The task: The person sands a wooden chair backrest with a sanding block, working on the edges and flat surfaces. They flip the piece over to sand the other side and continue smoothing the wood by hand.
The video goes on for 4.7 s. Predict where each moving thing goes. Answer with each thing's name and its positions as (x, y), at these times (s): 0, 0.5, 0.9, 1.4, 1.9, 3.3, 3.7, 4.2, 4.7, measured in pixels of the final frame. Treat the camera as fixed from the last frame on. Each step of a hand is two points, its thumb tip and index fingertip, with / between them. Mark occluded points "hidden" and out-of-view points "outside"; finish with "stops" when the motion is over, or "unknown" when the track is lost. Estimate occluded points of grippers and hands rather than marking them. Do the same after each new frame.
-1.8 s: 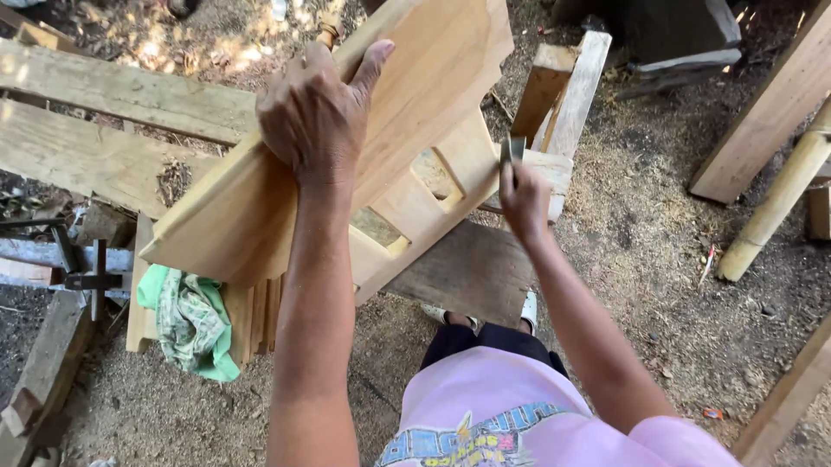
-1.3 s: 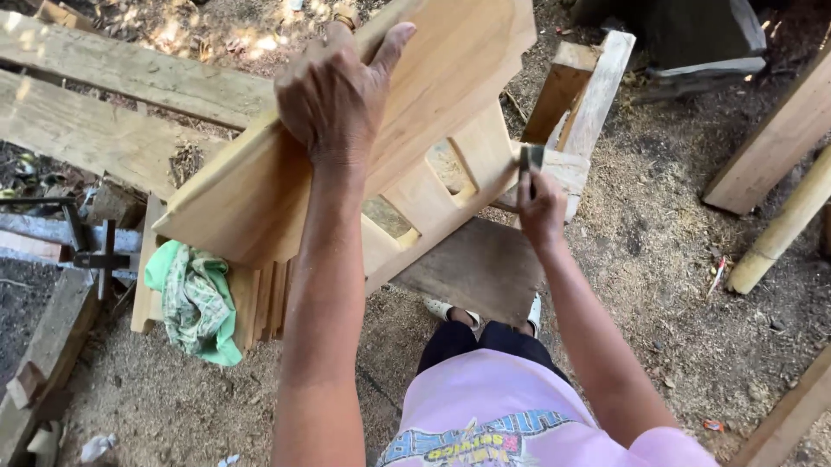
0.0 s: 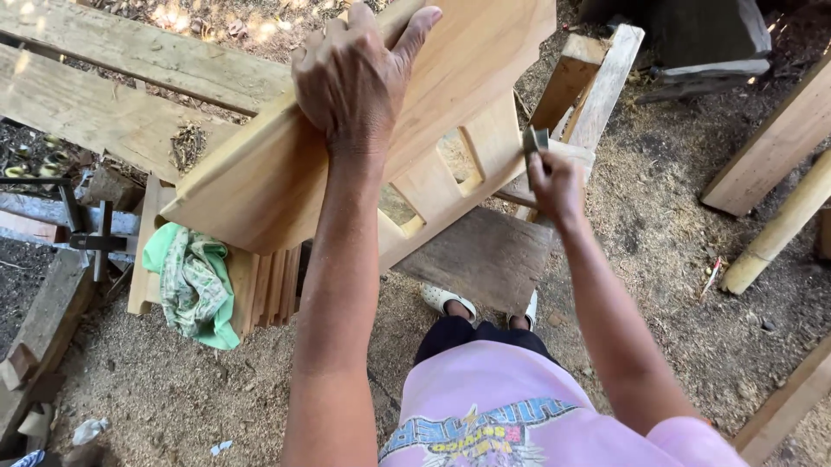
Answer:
wooden chair backrest: (392, 130) (391, 132) (391, 134) (393, 133) (390, 125) (401, 145) (406, 147) (402, 150) (354, 138)
dark sanding block: (535, 144) (525, 122) (520, 121) (527, 142) (538, 121) (524, 120) (518, 120) (518, 129) (512, 152)
left hand: (434, 15)/(363, 39) (437, 12)/(369, 45) (435, 17)/(363, 38) (437, 22)/(367, 48) (433, 26)/(377, 68) (441, 38)/(377, 71) (447, 40)/(376, 71) (436, 44)/(366, 67) (362, 15)/(312, 52)
right hand: (537, 150)/(528, 152) (530, 137)/(526, 154) (525, 128)/(522, 139) (525, 151)/(521, 162) (527, 141)/(526, 155) (525, 129)/(528, 146) (517, 125)/(527, 143) (510, 131)/(516, 143) (504, 162)/(502, 159)

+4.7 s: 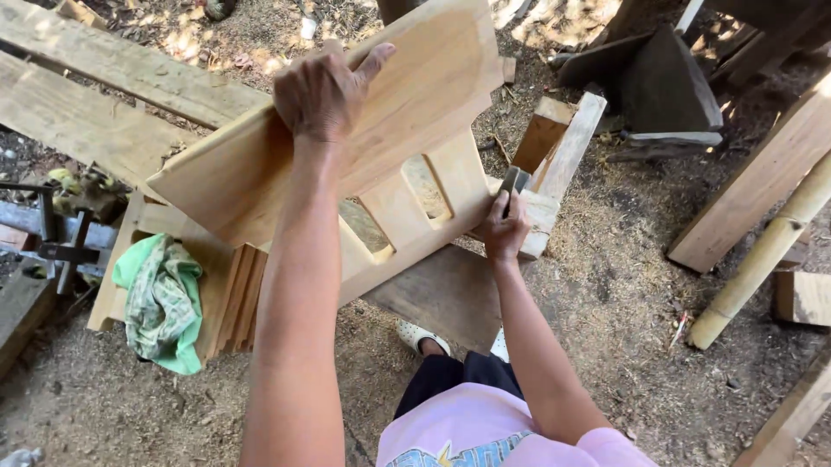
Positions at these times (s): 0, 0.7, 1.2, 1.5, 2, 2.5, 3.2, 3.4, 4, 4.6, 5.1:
wooden chair backrest: (370, 158) (373, 158) (375, 172) (395, 171) (435, 174) (448, 185) (428, 179) (430, 182) (432, 181) (423, 191) (402, 213)
dark sanding block: (513, 184) (549, 186) (511, 215) (513, 174) (519, 189) (509, 171) (512, 174) (515, 187) (528, 173) (516, 189) (506, 200)
left hand: (391, 51)/(340, 78) (388, 48)/(344, 82) (406, 64)/(354, 89) (427, 89)/(367, 112) (472, 117)/(393, 99) (471, 128)/(395, 145) (457, 121)/(385, 121) (461, 121)/(389, 130) (468, 132)/(396, 128) (468, 142)/(396, 144) (456, 138)/(386, 145)
right hand: (505, 193)/(503, 191) (540, 195)/(535, 203) (507, 219)/(511, 210) (518, 184)/(514, 185) (516, 190)/(515, 198) (511, 166)/(503, 179) (512, 181)/(502, 178) (512, 188)/(505, 192) (528, 181)/(522, 169) (501, 176)/(506, 176) (507, 201)/(507, 207)

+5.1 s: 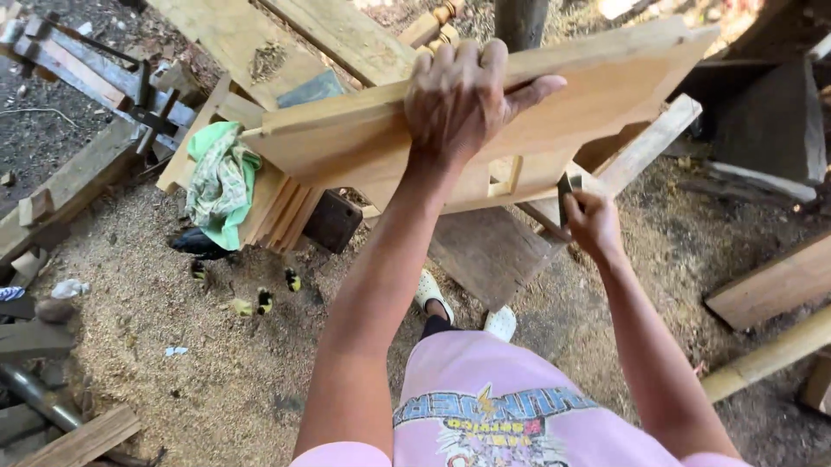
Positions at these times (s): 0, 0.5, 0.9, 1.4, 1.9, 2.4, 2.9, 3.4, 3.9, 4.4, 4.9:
wooden chair backrest: (474, 149) (469, 150) (458, 140) (463, 136) (431, 122) (484, 125) (537, 190) (545, 244) (531, 240) (473, 148) (477, 125)
dark sanding block: (567, 195) (570, 190) (564, 243) (681, 268) (657, 261) (656, 251) (782, 210) outside (815, 174) outside (571, 19)
left hand: (561, 88)/(485, 74) (558, 85)/(487, 65) (544, 62)/(473, 58) (435, 120)/(407, 66) (361, 117)/(311, 102) (416, 141)/(361, 92) (443, 233)/(402, 194) (447, 279)/(432, 257) (443, 290)/(423, 270) (318, 117)/(305, 119) (280, 103)/(290, 91)
right hand: (569, 195)/(565, 202) (564, 189)/(559, 204) (561, 252)/(556, 244) (682, 272)/(678, 264) (660, 261)/(645, 258) (661, 253)/(650, 245) (791, 213)/(764, 207) outside/(813, 202) outside/(814, 173) (769, 24)/(767, 8) (593, 47)/(577, 22)

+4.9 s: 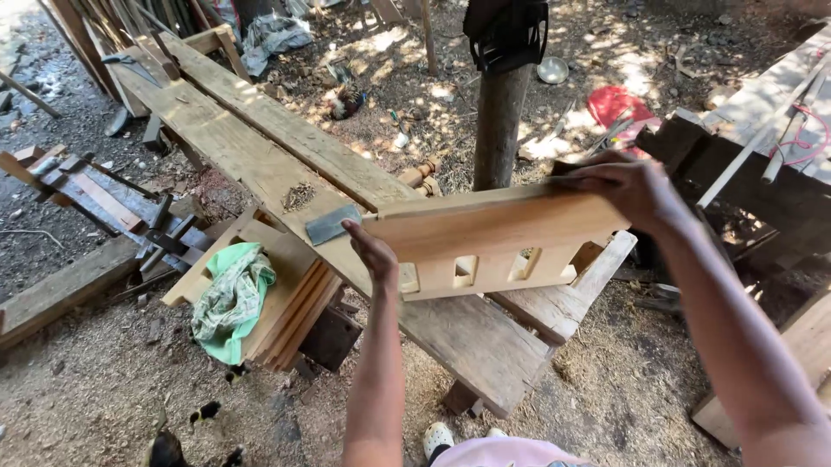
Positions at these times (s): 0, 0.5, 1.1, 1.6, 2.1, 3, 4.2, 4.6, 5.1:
wooden chair backrest: (493, 240) (496, 238) (509, 245) (505, 247) (501, 245) (473, 238) (491, 228) (493, 230) (476, 228)
dark sanding block: (566, 171) (451, 173) (515, 199) (508, 200) (517, 193) (622, 162) (459, 179) (512, 174) (614, 151)
left hand: (347, 221)/(344, 215) (359, 229)/(364, 229) (377, 225)/(396, 249) (372, 229)/(393, 251) (373, 219)/(392, 245) (339, 229)/(359, 239) (357, 215)/(363, 218) (361, 208)/(383, 227) (344, 223)/(349, 232)
right hand: (582, 186)/(570, 172) (464, 172)/(464, 171) (516, 208)/(512, 184) (517, 215)/(510, 200) (533, 206)/(511, 190) (586, 162)/(579, 161) (443, 192)/(432, 187) (499, 187)/(496, 174) (586, 154)/(586, 134)

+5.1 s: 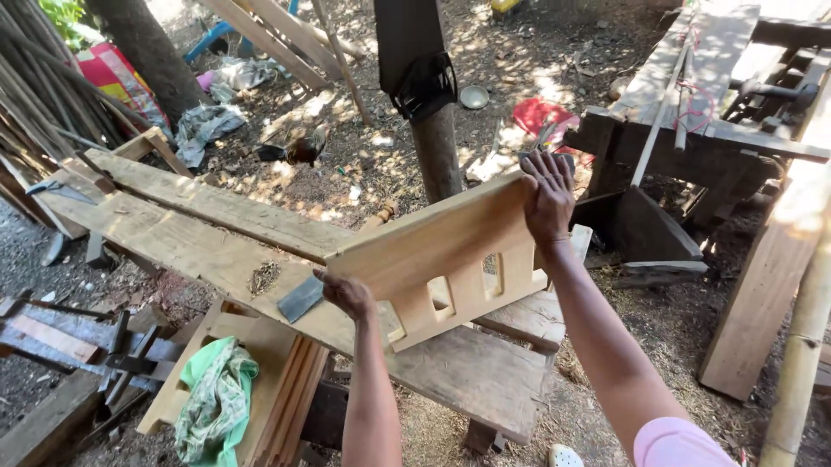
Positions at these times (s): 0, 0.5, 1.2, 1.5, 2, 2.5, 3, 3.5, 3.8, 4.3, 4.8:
wooden chair backrest: (448, 259) (450, 252) (450, 260) (462, 254) (457, 269) (470, 253) (473, 255) (473, 264) (484, 270) (478, 257) (464, 266)
dark sanding block: (551, 163) (473, 189) (487, 188) (432, 216) (562, 175) (431, 216) (429, 221) (552, 175) (374, 262) (546, 173) (561, 178)
left hand: (318, 287)/(324, 296) (318, 267)/(337, 272) (319, 274)/(338, 275) (332, 273)/(341, 269) (328, 281)/(323, 276) (335, 272)/(333, 272) (332, 283)/(341, 284) (341, 283)/(367, 285) (359, 276)/(359, 282) (344, 276)/(369, 282) (323, 287)/(352, 292)
right hand: (526, 171)/(521, 153) (469, 208)/(456, 187) (481, 204)/(468, 183) (423, 239)/(412, 220) (539, 177)/(535, 170) (410, 224)/(402, 221) (406, 231)/(401, 233) (516, 194)/(517, 198) (340, 285)/(337, 268) (536, 188)/(534, 194) (540, 181)/(528, 179)

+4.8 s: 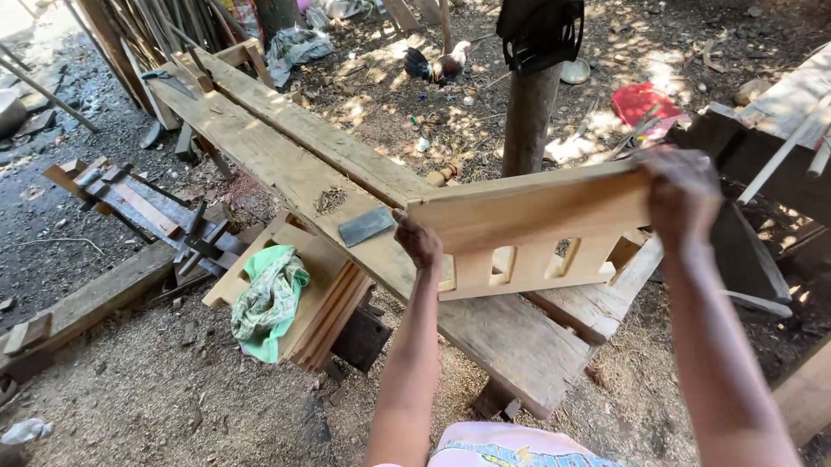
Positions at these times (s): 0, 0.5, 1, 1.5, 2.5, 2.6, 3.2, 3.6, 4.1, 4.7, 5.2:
wooden chair backrest: (535, 231) (556, 236) (540, 230) (533, 228) (545, 235) (560, 235) (546, 228) (528, 226) (544, 228) (551, 230) (563, 290)
dark sanding block: (678, 160) (481, 190) (552, 175) (683, 157) (494, 177) (419, 195) (587, 170) (551, 164) (473, 183) (547, 184) (762, 209)
left hand: (394, 214)/(418, 228) (419, 213)/(409, 216) (399, 211)/(420, 229) (393, 211)/(414, 224) (399, 218)/(417, 229) (417, 206)/(421, 218) (402, 200)/(423, 223) (408, 211)/(391, 206) (421, 199)/(402, 206) (414, 216)/(401, 210) (372, 308)/(378, 288)
right hand: (653, 158)/(640, 154) (455, 206)/(453, 192) (531, 184)/(525, 185) (679, 159)/(661, 158) (472, 188)/(470, 187) (413, 198)/(408, 202) (555, 180)/(558, 171) (520, 192)/(529, 157) (425, 199)/(430, 178) (490, 196)/(498, 180) (809, 213)/(787, 205)

